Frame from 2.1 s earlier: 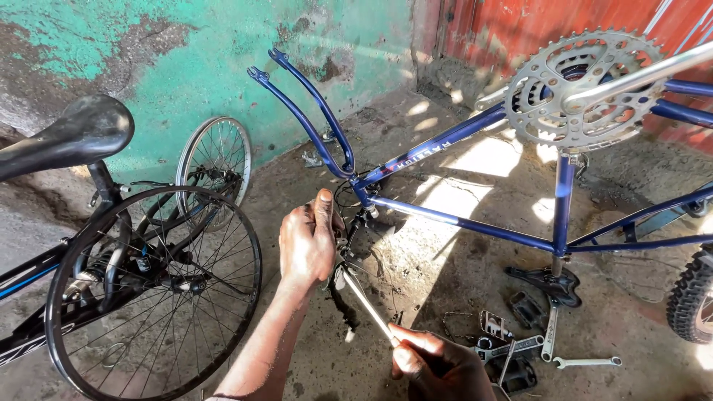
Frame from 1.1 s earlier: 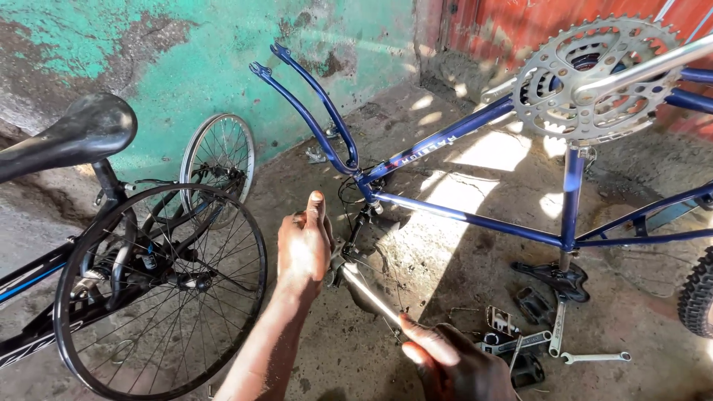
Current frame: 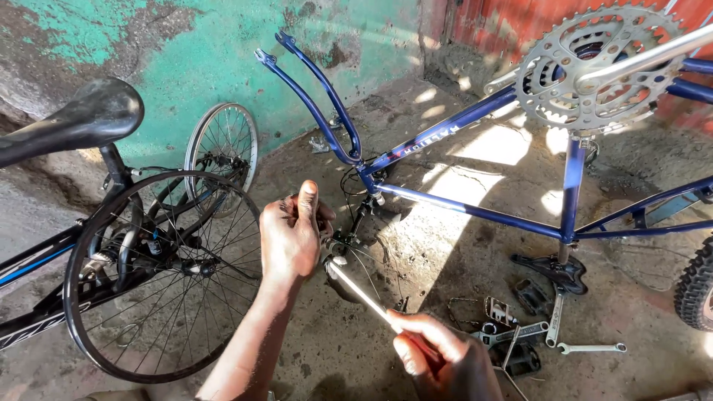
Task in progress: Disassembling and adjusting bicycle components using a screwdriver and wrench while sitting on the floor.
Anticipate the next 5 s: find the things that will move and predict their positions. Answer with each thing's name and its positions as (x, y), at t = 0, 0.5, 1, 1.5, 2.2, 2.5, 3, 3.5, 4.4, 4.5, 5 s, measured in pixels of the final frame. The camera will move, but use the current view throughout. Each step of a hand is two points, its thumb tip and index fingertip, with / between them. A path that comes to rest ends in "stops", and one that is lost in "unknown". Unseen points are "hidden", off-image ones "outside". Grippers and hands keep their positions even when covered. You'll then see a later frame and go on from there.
red-handled screwdriver: (384, 315) (398, 302) (387, 310) (411, 301) (388, 315) (403, 301) (384, 323) (386, 312) (387, 311) (390, 312) (412, 298)
silver metal pedal body: (323, 243) (309, 231) (317, 248) (322, 227) (320, 237) (313, 248) (320, 243) (324, 265) (327, 256) (331, 249) (331, 223)
grey and black rag strip: (342, 286) (331, 305) (335, 273) (356, 298) (329, 301) (374, 299) (340, 289) (364, 303) (369, 284) (367, 285) (357, 286)
left hand: (312, 182)/(330, 224) (225, 195)/(304, 179) (309, 189)/(322, 235) (251, 182)/(336, 186) (299, 199)/(327, 220) (274, 186)/(347, 216) (289, 194)/(314, 234) (326, 199)/(336, 252) (313, 192)/(337, 240) (313, 184)/(331, 232) (251, 186)/(330, 184)
right hand: (400, 345)/(394, 326) (414, 341)/(406, 303) (409, 344)/(394, 321) (433, 334)/(423, 305) (422, 343)/(400, 328) (436, 333)/(422, 308) (424, 355)/(402, 335) (420, 346)/(401, 321) (415, 342)/(401, 313) (409, 348)/(398, 313) (429, 329)/(418, 298)

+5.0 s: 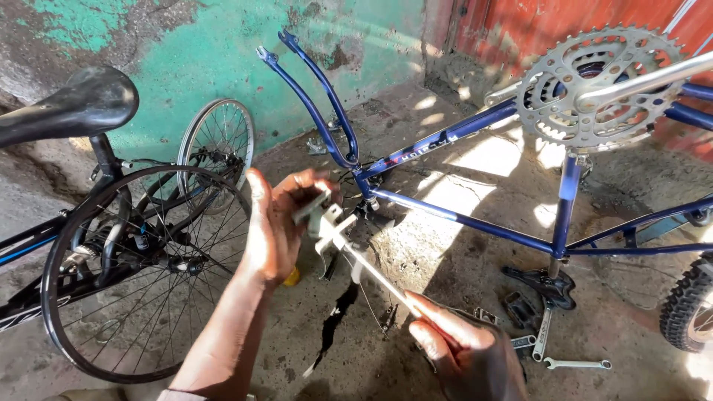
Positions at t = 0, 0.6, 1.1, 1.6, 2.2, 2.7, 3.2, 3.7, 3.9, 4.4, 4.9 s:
red-handled screwdriver: (405, 301) (379, 331) (386, 314) (410, 304) (390, 326) (386, 304) (411, 301) (391, 319) (391, 308) (388, 311) (381, 325)
silver metal pedal body: (326, 222) (321, 241) (324, 251) (328, 221) (320, 241) (317, 223) (326, 217) (328, 239) (321, 231) (329, 246) (316, 233)
grey and black rag strip: (351, 287) (338, 285) (358, 298) (352, 285) (343, 288) (342, 289) (355, 286) (348, 281) (346, 288) (347, 262) (324, 301)
left hand: (246, 181)/(327, 182) (284, 180)/(331, 224) (330, 188)/(315, 237) (264, 176)/(333, 179) (288, 180)/(329, 224) (319, 194)/(320, 206) (256, 169)/(337, 182) (320, 200)/(318, 218) (281, 190)/(333, 204) (320, 184)/(318, 231) (303, 181)/(307, 222)
right hand: (421, 332)/(412, 301) (391, 378)/(375, 359) (404, 340)/(392, 315) (429, 339)/(422, 310) (418, 346)/(384, 344) (404, 334)/(399, 309) (428, 326)/(421, 301) (423, 338)/(386, 339) (410, 334)/(390, 326) (406, 336)/(399, 315) (422, 340)/(394, 344)

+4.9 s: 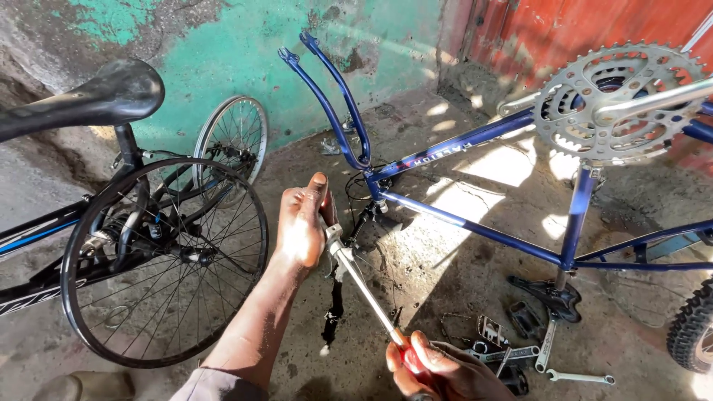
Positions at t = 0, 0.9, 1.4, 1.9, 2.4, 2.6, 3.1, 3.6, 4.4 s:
red-handled screwdriver: (388, 325) (436, 254) (450, 257) (539, 261) (539, 264) (533, 263) (515, 263) (505, 268) (497, 270)
silver metal pedal body: (330, 232) (389, 251) (381, 244) (377, 245) (391, 247) (395, 248) (397, 253) (396, 251) (390, 252)
grey and black rag strip: (335, 299) (403, 299) (408, 304) (471, 296) (473, 301) (469, 302) (459, 301) (455, 304) (448, 302)
left hand: (319, 180)/(322, 220) (381, 203)/(384, 249) (372, 196)/(377, 238) (361, 191)/(378, 216) (370, 188)/(384, 228) (372, 192)/(393, 224) (379, 198)/(395, 224) (379, 199)/(391, 228) (372, 194)/(393, 226)
right hand: (429, 342)/(400, 345) (409, 289)/(412, 275) (412, 292)/(417, 297) (481, 294)/(497, 298) (481, 297)/(491, 298) (477, 299)/(486, 303) (464, 299)/(472, 300) (457, 302)/(470, 308) (451, 305)/(459, 304)

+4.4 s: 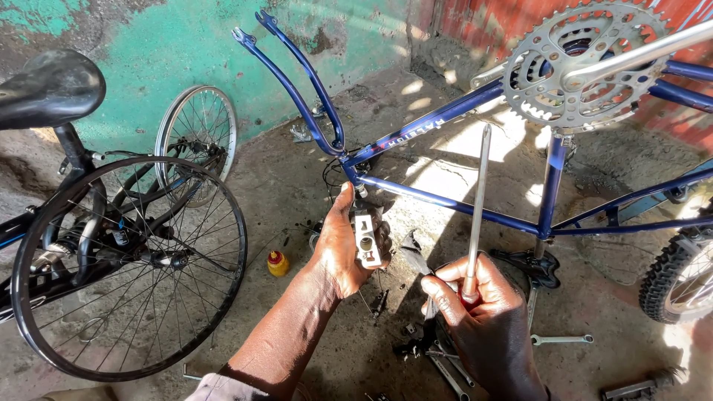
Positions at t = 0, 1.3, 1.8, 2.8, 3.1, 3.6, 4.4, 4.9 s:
red-handled screwdriver: (474, 251) (475, 247) (476, 245) (471, 255) (471, 256) (481, 243) (460, 245) (487, 240)
silver metal pedal body: (367, 241) (371, 238) (367, 239) (360, 247) (359, 250) (370, 268) (383, 299) (387, 298)
grey and black rag strip: (427, 287) (423, 283) (425, 284) (428, 289) (428, 290) (435, 278) (422, 282) (423, 261)
left hand: (345, 182)/(367, 214) (346, 189)/(373, 210) (338, 182)/(365, 218) (327, 182)/(359, 222) (325, 183)/(356, 222) (371, 202)/(373, 241) (423, 254)/(419, 268) (421, 253)/(405, 261)
right hand: (430, 290)/(437, 288) (433, 294)/(440, 293) (432, 296)/(440, 289) (435, 294)/(445, 296) (436, 294)/(445, 295) (446, 283)/(446, 271) (437, 279)/(435, 277) (463, 262)/(457, 252)

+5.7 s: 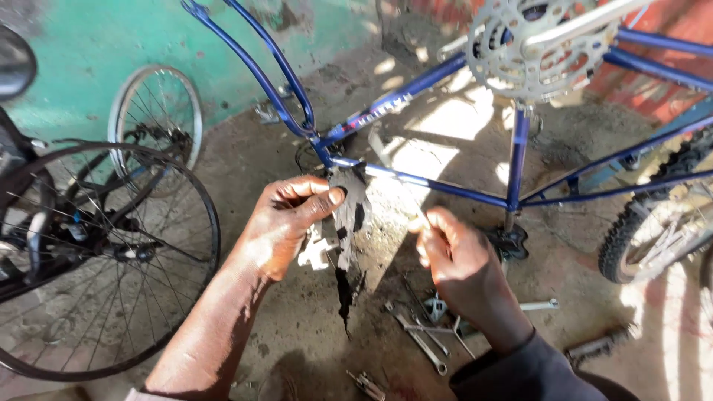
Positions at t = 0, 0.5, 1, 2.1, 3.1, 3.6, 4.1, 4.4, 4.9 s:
red-handled screwdriver: (421, 214) (421, 222) (450, 211) (457, 247) (441, 249) (469, 244) (470, 241) (470, 245) (472, 249)
silver metal pedal body: (315, 247) (345, 262) (347, 264) (359, 264) (370, 266) (388, 284) (373, 279) stops
grey and black rag strip: (348, 221) (375, 218) (378, 234) (391, 235) (398, 242) (418, 235) (411, 238) (402, 242) (398, 244)
left hand: (345, 193)/(342, 200) (368, 210)/(368, 205) (371, 215)/(371, 217) (383, 215)/(381, 215) (390, 217)/(390, 203) (412, 246)/(407, 200) (397, 233)/(404, 211) (395, 232)/(403, 216) (394, 223)/(400, 216)
right hand: (426, 234)/(415, 240) (394, 235)/(385, 226) (447, 214)/(423, 218) (406, 233)/(429, 272) (422, 234)/(424, 280) (431, 231)/(426, 229) (413, 249)/(426, 216) (419, 242)/(418, 237) (418, 248)/(408, 236)

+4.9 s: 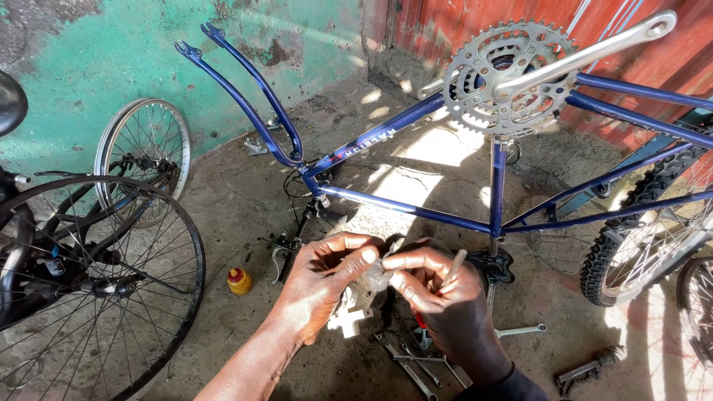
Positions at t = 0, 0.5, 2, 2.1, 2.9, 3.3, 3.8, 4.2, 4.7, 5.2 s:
red-handled screwdriver: (448, 281) (440, 276) (469, 306) (467, 306) (417, 289) (422, 305) (459, 283) (442, 284) stops
grey and black rag strip: (378, 276) (377, 276) (377, 277) (377, 274) (375, 276) (390, 271) (386, 284) (385, 278) (385, 264) (381, 273)
left hand: (373, 256)/(379, 249) (378, 274)/(385, 255) (365, 267)/(365, 263) (366, 267)/(364, 263) (366, 262)/(368, 255) (383, 279)/(389, 238) (379, 276)/(381, 281) (376, 290)/(381, 282) (380, 282)/(384, 271) (376, 284)/(374, 249)
right hand: (397, 280)/(387, 268) (392, 281)/(388, 260) (414, 267)/(410, 280) (406, 273)/(405, 295) (388, 287)/(397, 295) (398, 275)/(401, 278) (430, 252)/(422, 236) (405, 269)/(399, 260) (401, 279)/(395, 265) (394, 279)/(392, 269)

